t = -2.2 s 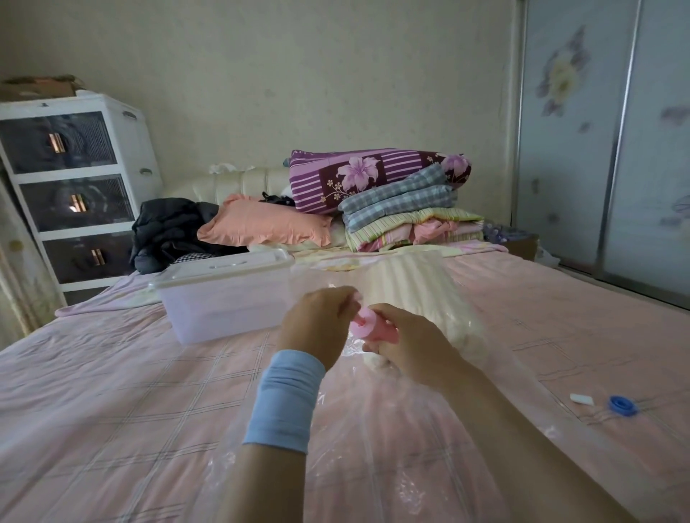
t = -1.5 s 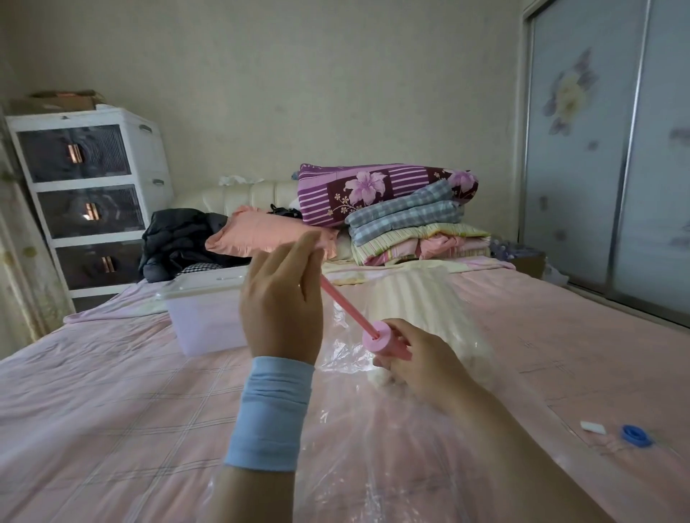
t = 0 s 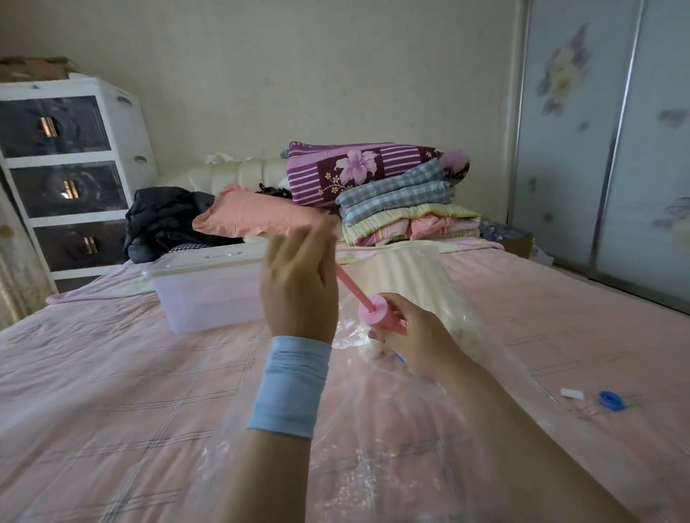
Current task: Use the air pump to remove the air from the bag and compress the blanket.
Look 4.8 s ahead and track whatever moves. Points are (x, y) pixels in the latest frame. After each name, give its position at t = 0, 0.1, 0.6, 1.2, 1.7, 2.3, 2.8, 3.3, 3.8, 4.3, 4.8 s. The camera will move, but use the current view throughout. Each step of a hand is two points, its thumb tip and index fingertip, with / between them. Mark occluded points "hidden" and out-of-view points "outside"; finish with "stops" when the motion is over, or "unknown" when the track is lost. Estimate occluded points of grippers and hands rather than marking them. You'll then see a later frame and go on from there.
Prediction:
pink hand air pump: (375, 313) (375, 316) (377, 317) (377, 309) (385, 307) (387, 309) (382, 310) (383, 312) (385, 315) (386, 324) (390, 325)
left hand: (329, 234)/(332, 227) (358, 284)/(360, 278) (363, 291)/(370, 286) (362, 271)/(366, 269) (363, 252)/(366, 244) (344, 217)/(346, 207) (345, 237)/(351, 229) (363, 258)/(367, 252) (374, 279)/(380, 274) (375, 298)/(382, 296) (376, 305)/(384, 298)

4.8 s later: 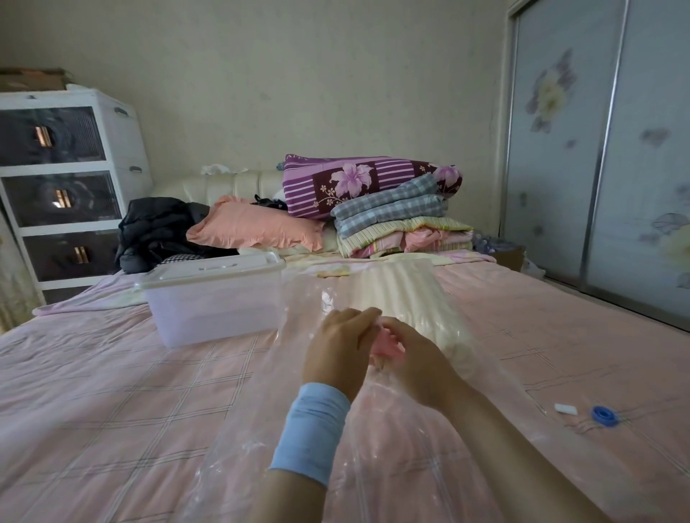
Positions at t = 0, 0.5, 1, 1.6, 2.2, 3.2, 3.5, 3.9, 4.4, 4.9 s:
pink hand air pump: (385, 341) (382, 335) (384, 339) (379, 331) (389, 329) (441, 328) (444, 331) (437, 329) (436, 327) (430, 327)
left hand: (371, 320)/(379, 314) (370, 306)/(378, 303) (374, 317)/(379, 311) (364, 295)/(368, 292) (383, 317)/(367, 279) (452, 348)/(446, 316) (449, 350)/(445, 317) (452, 347)/(441, 314) (443, 346)/(438, 314) (439, 343)/(436, 312)
right hand: (369, 354)/(368, 326) (371, 355)/(371, 324) (368, 357)/(370, 325) (369, 349)/(371, 320) (377, 340)/(381, 314) (465, 298)/(450, 285) (491, 259)/(471, 249) (460, 291)/(436, 275) (471, 266)/(447, 244) (460, 265)/(439, 243)

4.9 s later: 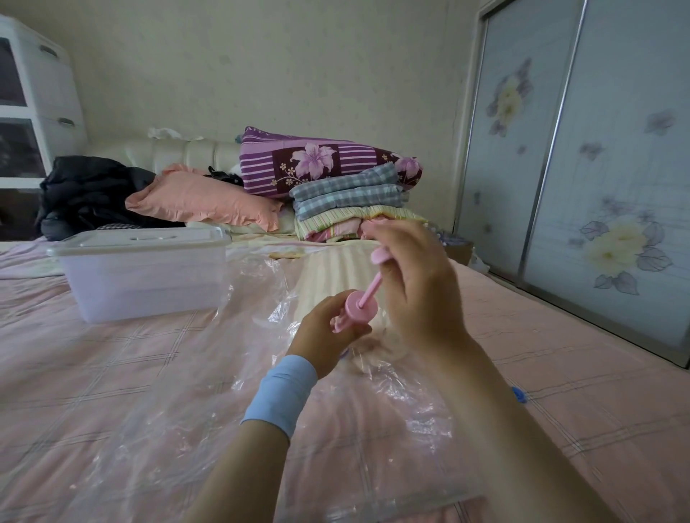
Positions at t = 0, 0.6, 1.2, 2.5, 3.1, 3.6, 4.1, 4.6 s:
right hand: (390, 245)/(373, 222) (414, 231)/(396, 214) (370, 281)/(365, 282) (373, 245)/(371, 222) (360, 290)/(350, 274) (363, 273)/(354, 270) (360, 284)/(347, 277) (380, 250)/(364, 242)

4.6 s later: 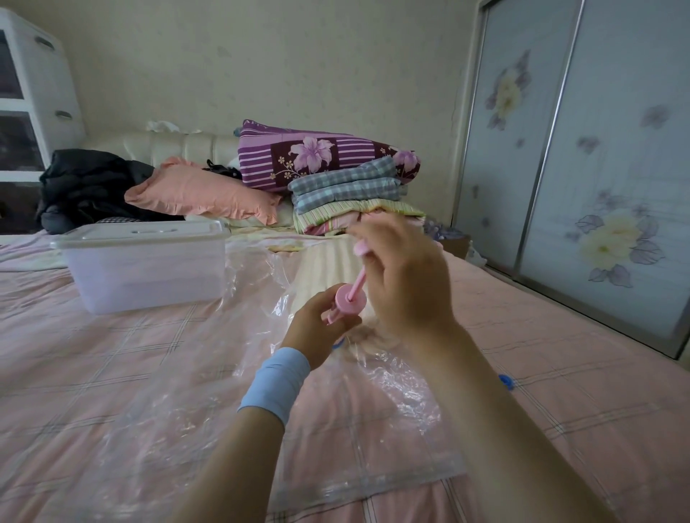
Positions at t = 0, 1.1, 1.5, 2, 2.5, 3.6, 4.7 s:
pink hand air pump: (349, 300) (351, 302) (350, 300) (349, 302) (347, 301) (345, 303) (335, 310)
left hand: (359, 317)/(358, 288) (356, 321)/(357, 292) (358, 319)/(355, 289) (358, 320)/(356, 291) (356, 319)/(354, 290) (353, 320)/(354, 294) (344, 321)/(351, 303)
right hand: (371, 241)/(357, 234) (378, 237)/(364, 222) (386, 217)/(371, 201) (388, 216)/(373, 193) (380, 213)/(365, 193) (364, 265)/(345, 245) (344, 297)/(330, 284)

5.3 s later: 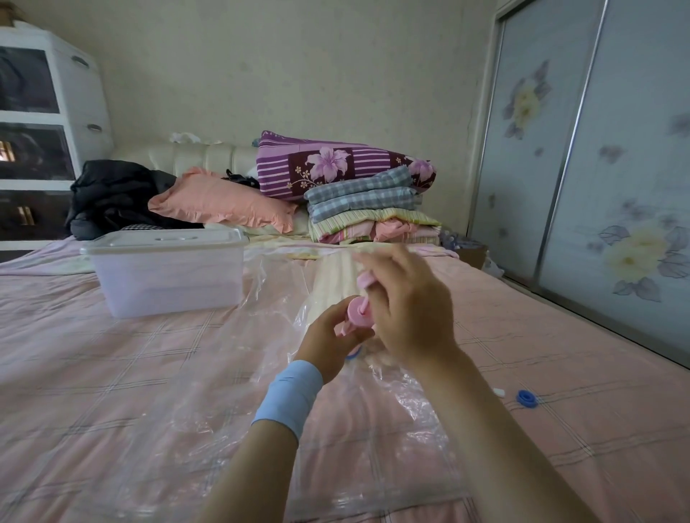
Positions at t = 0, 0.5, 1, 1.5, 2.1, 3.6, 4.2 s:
pink hand air pump: (359, 313) (359, 310) (359, 310) (359, 312) (347, 315) (311, 308) (314, 309)
left hand: (370, 330)/(370, 302) (369, 327)/(368, 300) (366, 327)/(365, 300) (366, 330)/(365, 300) (319, 280)/(330, 258) (265, 230)/(263, 222) (279, 235)/(282, 220)
right hand: (374, 274)/(357, 254) (373, 261)/(358, 244) (374, 254)/(356, 235) (383, 245)/(362, 223) (335, 324)/(371, 251) (299, 326)/(315, 299) (303, 326)/(317, 299)

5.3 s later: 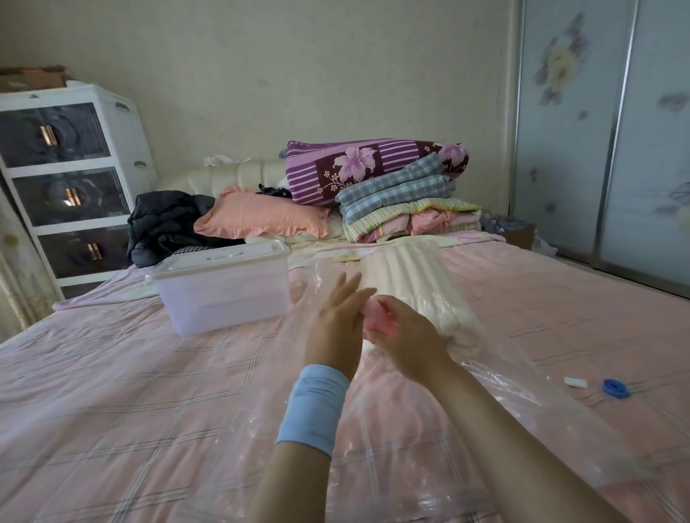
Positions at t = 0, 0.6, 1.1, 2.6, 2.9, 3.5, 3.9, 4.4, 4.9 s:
left hand: (356, 305)/(372, 289) (360, 288)/(366, 286) (353, 280)/(357, 277) (365, 292)/(370, 290) (342, 262)/(346, 252) (367, 302)/(370, 298) (331, 259)/(333, 246) (346, 262)/(348, 252) (349, 260)/(351, 252)

